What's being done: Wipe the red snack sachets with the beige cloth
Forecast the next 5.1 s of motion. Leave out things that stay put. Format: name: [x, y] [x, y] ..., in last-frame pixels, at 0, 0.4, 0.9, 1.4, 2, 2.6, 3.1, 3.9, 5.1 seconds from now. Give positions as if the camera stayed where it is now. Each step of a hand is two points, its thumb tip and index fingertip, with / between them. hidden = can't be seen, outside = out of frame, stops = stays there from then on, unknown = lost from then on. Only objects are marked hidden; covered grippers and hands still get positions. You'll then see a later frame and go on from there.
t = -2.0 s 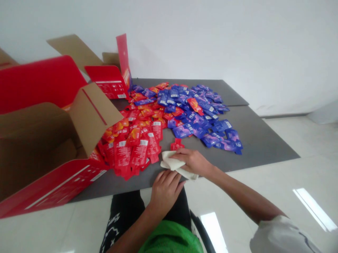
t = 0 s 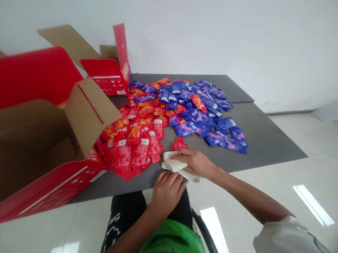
beige cloth: [178, 166] [179, 153] [179, 145] [181, 141] [215, 152] [217, 152] [215, 151] [176, 152] [179, 149]
red snack sachet: [179, 150] [178, 159] [179, 158] [179, 155] [181, 147] [191, 150] [177, 161] stops
left hand: [185, 181]/[185, 174] [185, 181]/[186, 173] [186, 181]/[186, 172] [186, 181]/[186, 172] [190, 152]/[180, 141] [199, 152]/[197, 152] [186, 190]/[190, 180] [178, 188]/[185, 180] [178, 187]/[184, 180]
right hand: [180, 162]/[171, 156] [181, 152]/[173, 144] [181, 144]/[174, 137] [182, 140]/[176, 134] [217, 147]/[214, 144] [219, 146]/[215, 144] [217, 147]/[213, 145] [178, 150]/[169, 145] [183, 149]/[173, 143]

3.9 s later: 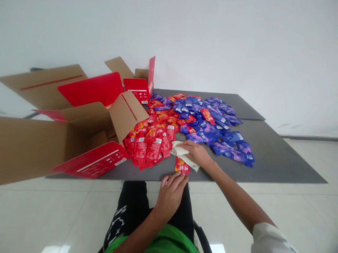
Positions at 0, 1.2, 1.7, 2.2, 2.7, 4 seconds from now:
beige cloth: [183, 154] [186, 152] [186, 152] [186, 150] [186, 148] [181, 168]
right hand: [185, 152]/[178, 147] [190, 152]/[181, 145] [190, 151]/[182, 145] [190, 150]/[182, 144] [189, 150]/[182, 144] [184, 167]/[177, 160]

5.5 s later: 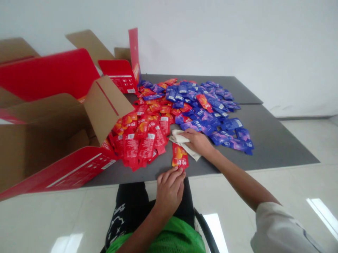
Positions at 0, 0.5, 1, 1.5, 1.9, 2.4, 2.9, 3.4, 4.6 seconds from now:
beige cloth: [183, 143] [183, 146] [181, 149] [181, 160] [194, 150] [218, 153] [216, 155] [215, 155] [206, 154]
red snack sachet: [180, 155] [181, 156] [180, 158] [179, 152] [180, 155] [180, 152] [180, 151] [181, 145] [186, 154]
left hand: [182, 180]/[187, 175] [182, 180]/[187, 174] [182, 180]/[187, 174] [182, 180]/[186, 175] [185, 178]/[187, 173] [182, 174]/[189, 160] [191, 174]/[187, 157] [187, 155]/[185, 142] [188, 187]/[191, 177]
right hand: [185, 142]/[178, 137] [185, 146]/[178, 139] [184, 148]/[176, 143] [183, 158]/[175, 152] [198, 146]/[191, 139] [219, 150]/[217, 145] [219, 151]/[216, 146] [217, 151]/[214, 146] [208, 151]/[204, 146]

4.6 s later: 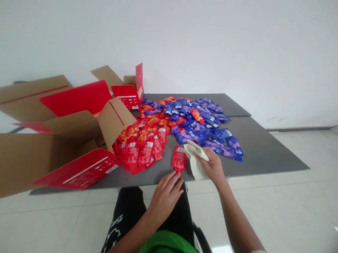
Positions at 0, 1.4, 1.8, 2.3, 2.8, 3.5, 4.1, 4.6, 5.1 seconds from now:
beige cloth: [195, 158] [181, 159] [178, 167] [176, 168] [176, 169] [180, 154] [182, 148] [203, 155] [204, 154]
red snack sachet: [179, 159] [178, 162] [179, 155] [180, 155] [180, 155] [179, 160] [179, 159] [180, 155] [181, 147]
left hand: [181, 189]/[184, 180] [179, 183]/[183, 175] [179, 183]/[183, 175] [179, 183]/[183, 176] [179, 183]/[183, 177] [180, 182]/[184, 175] [180, 183]/[183, 175] [185, 165]/[180, 153] [179, 155]/[180, 156]
right hand: [197, 155]/[194, 151] [182, 158]/[175, 153] [182, 164]/[174, 159] [180, 165]/[172, 160] [179, 164]/[171, 159] [181, 153]/[175, 148] [184, 148]/[178, 143] [203, 150]/[202, 148] [204, 149]/[204, 146]

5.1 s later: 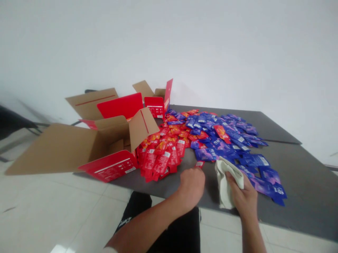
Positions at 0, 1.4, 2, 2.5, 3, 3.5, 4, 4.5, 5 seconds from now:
beige cloth: [227, 181] [224, 184] [224, 186] [222, 188] [224, 204] [224, 206] [223, 204] [222, 203] [225, 215]
red snack sachet: [199, 166] [153, 141] stops
red snack sachet: [202, 136] [202, 136] [202, 136] [202, 136] [202, 136] [203, 135] [205, 134] [218, 138] [193, 172]
left hand: [196, 174]/[197, 176] [157, 142]/[156, 137] [156, 146]/[156, 138] [183, 155]/[182, 157] [204, 140]/[201, 135] [208, 138]/[206, 133] [203, 135]/[202, 135] [212, 135]/[210, 136] [187, 171]/[184, 176]
right hand: [228, 175]/[227, 170] [224, 178]/[222, 172] [223, 178]/[221, 174] [222, 182]/[218, 178] [221, 196]/[219, 198] [219, 199]/[220, 201] [220, 199]/[217, 198] [220, 197]/[218, 197] [224, 211]/[223, 212]

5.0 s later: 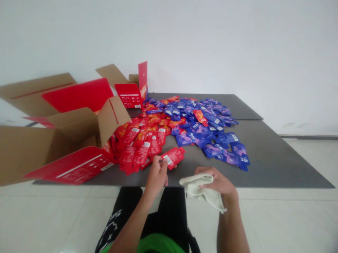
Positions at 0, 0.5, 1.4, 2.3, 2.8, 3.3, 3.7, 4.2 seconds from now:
beige cloth: [201, 189] [201, 173] [181, 161] [182, 159] [176, 168] [175, 171] [175, 167] [173, 170]
red snack sachet: [173, 157] [179, 164] [177, 167] [177, 165] [178, 161] stops
left hand: [167, 157]/[164, 162] [177, 179]/[177, 171] [178, 186]/[180, 179] stops
right hand: [199, 186]/[200, 187] [200, 168]/[196, 167] [184, 161]/[176, 153] [184, 159]/[177, 151] [181, 165]/[174, 157] [179, 167]/[172, 160] [181, 165]/[173, 157] [178, 168]/[171, 160]

